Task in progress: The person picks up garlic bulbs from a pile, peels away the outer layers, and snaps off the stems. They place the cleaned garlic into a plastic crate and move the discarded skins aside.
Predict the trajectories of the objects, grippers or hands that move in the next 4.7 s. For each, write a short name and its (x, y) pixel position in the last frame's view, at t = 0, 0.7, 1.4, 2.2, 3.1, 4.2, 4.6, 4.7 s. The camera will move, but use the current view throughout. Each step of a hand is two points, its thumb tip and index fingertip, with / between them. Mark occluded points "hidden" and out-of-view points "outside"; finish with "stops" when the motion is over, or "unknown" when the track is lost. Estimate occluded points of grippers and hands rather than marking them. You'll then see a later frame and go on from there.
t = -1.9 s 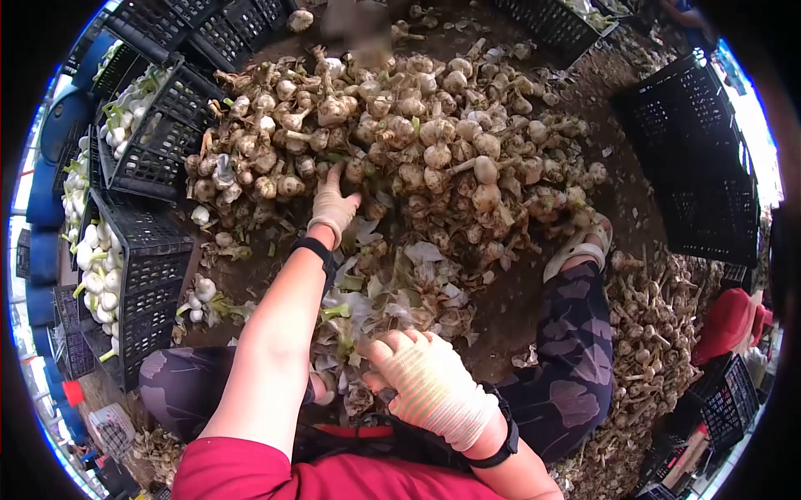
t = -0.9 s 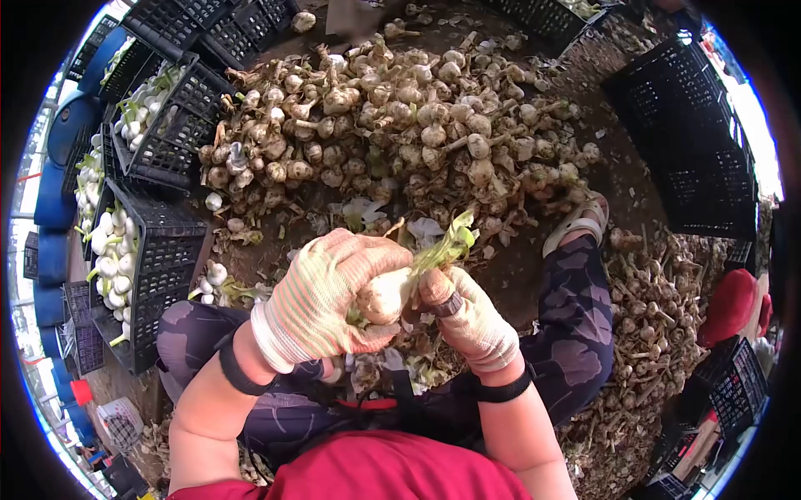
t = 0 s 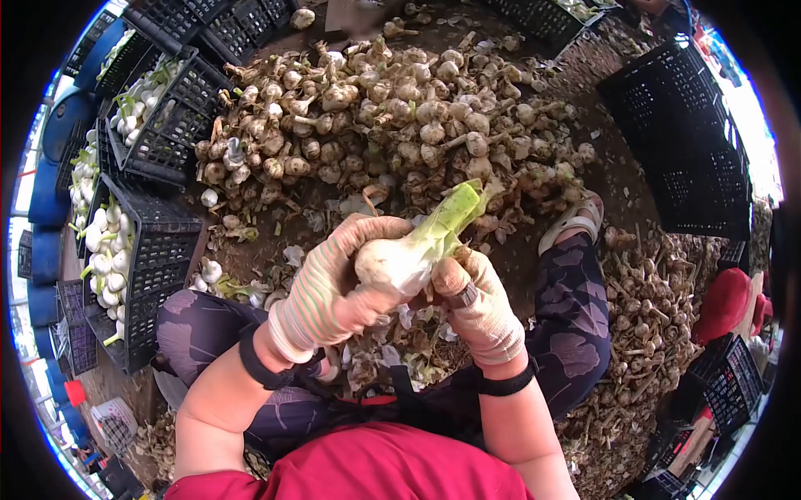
garlic bulb with thick green stem: (403, 259) (387, 265) (375, 272) (313, 258) (315, 236) hidden hidden hidden
garlic bulb with green stem: hidden hidden hidden hidden hidden (394, 199) (380, 264) (388, 278)
left hand: (412, 305)/(405, 222) (361, 257)/(411, 214) (374, 237)/(411, 242) (275, 203)/(336, 207) (279, 216)/(311, 206) (387, 195)/(388, 181) (394, 286)/(400, 219) (392, 311)/(402, 238)
right hand: (445, 258)/(412, 262) (459, 279)/(422, 260) (454, 237)/(438, 213) (361, 301)/(372, 240) (360, 259)/(375, 251) (409, 277)/(414, 248) (389, 267)/(388, 271) (413, 259)/(392, 266)

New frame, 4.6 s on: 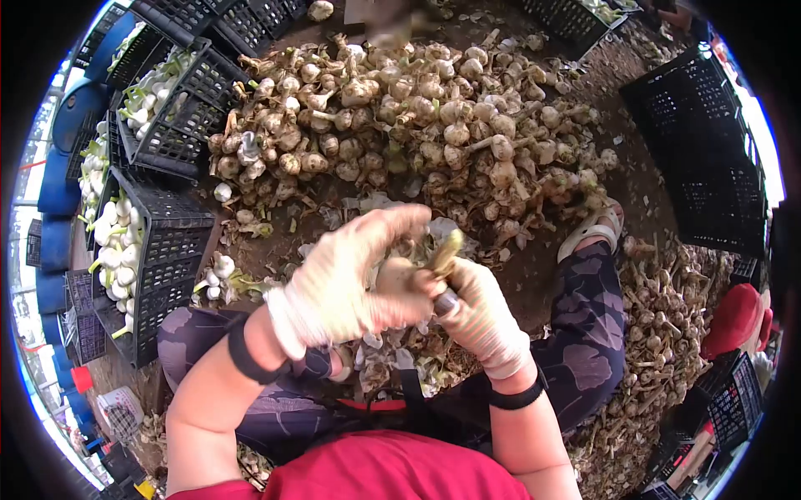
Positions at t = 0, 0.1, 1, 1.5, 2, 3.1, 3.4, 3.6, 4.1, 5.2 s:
garlic bulb with green stem: (403, 278) (412, 294) (416, 269) (425, 277) (390, 250) (360, 229) (372, 238) (375, 235) (361, 223) (402, 260)
left hand: (418, 302)/(427, 232) (414, 328)/(429, 254) (430, 302)/(414, 219) (434, 285)/(419, 216) (379, 261)/(401, 197) (325, 199)/(381, 183) (336, 214)/(389, 201) (342, 214)/(392, 197) (342, 212)/(352, 191) (406, 263)/(389, 251)
right hand: (414, 282)/(410, 283) (440, 278)/(417, 281) (443, 271)/(424, 262) (464, 262)/(452, 247) (462, 274)/(462, 240) (481, 282)/(472, 271) (406, 280)/(424, 235) (418, 264)/(419, 249) (443, 242)/(437, 230) (397, 297)/(435, 275)

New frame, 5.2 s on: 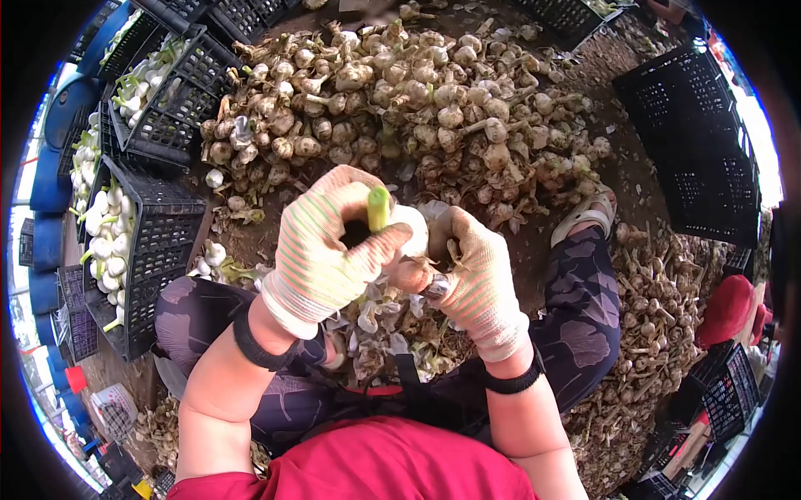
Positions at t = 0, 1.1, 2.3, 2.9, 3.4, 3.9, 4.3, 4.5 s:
garlic bulb with green stem: (400, 229) (378, 240) hidden hidden hidden hidden hidden hidden
small garlic bulb with green stem: hidden hidden (357, 185) (402, 228) (402, 275) (406, 250) (412, 256) (365, 212)
left hand: (404, 231)/(387, 219) (375, 249)/(357, 229) (370, 185)/(370, 170) (418, 246)/(425, 229) (413, 321)/(414, 243) (401, 244)/(422, 212) (424, 257)/(416, 233) (334, 183)/(344, 179)
right hand: (395, 266)/(433, 246) (418, 245)/(421, 242) (398, 283)/(376, 246) (395, 272)/(416, 264) (441, 277)/(407, 276) (460, 256)/(428, 240) (447, 242)/(438, 219) (401, 331)/(378, 310)

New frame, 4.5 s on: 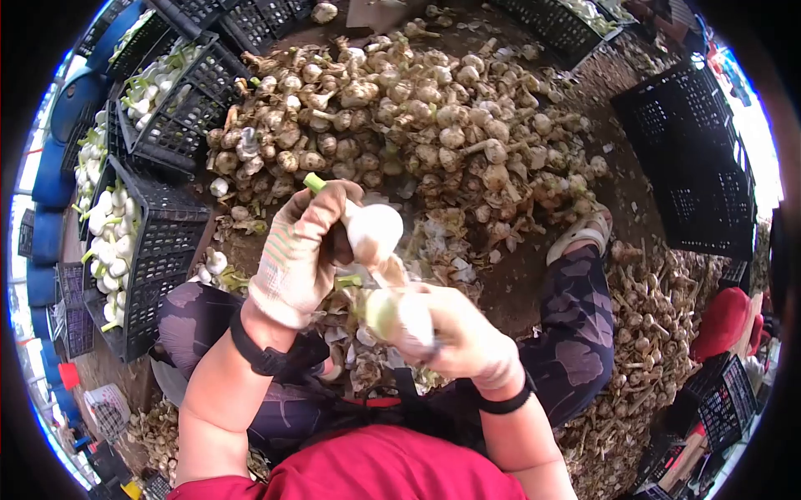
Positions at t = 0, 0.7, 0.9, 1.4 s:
heap of garlic skins: (369, 335) (369, 335) (382, 260) (386, 304)
left hand: (342, 202)/(351, 197) (289, 104)/(292, 105) (437, 266)/(411, 229) (462, 345)/(471, 337)
right hand: (401, 343)/(381, 322) (389, 336)/(371, 302) (392, 347)/(374, 300) (400, 365)/(392, 336)

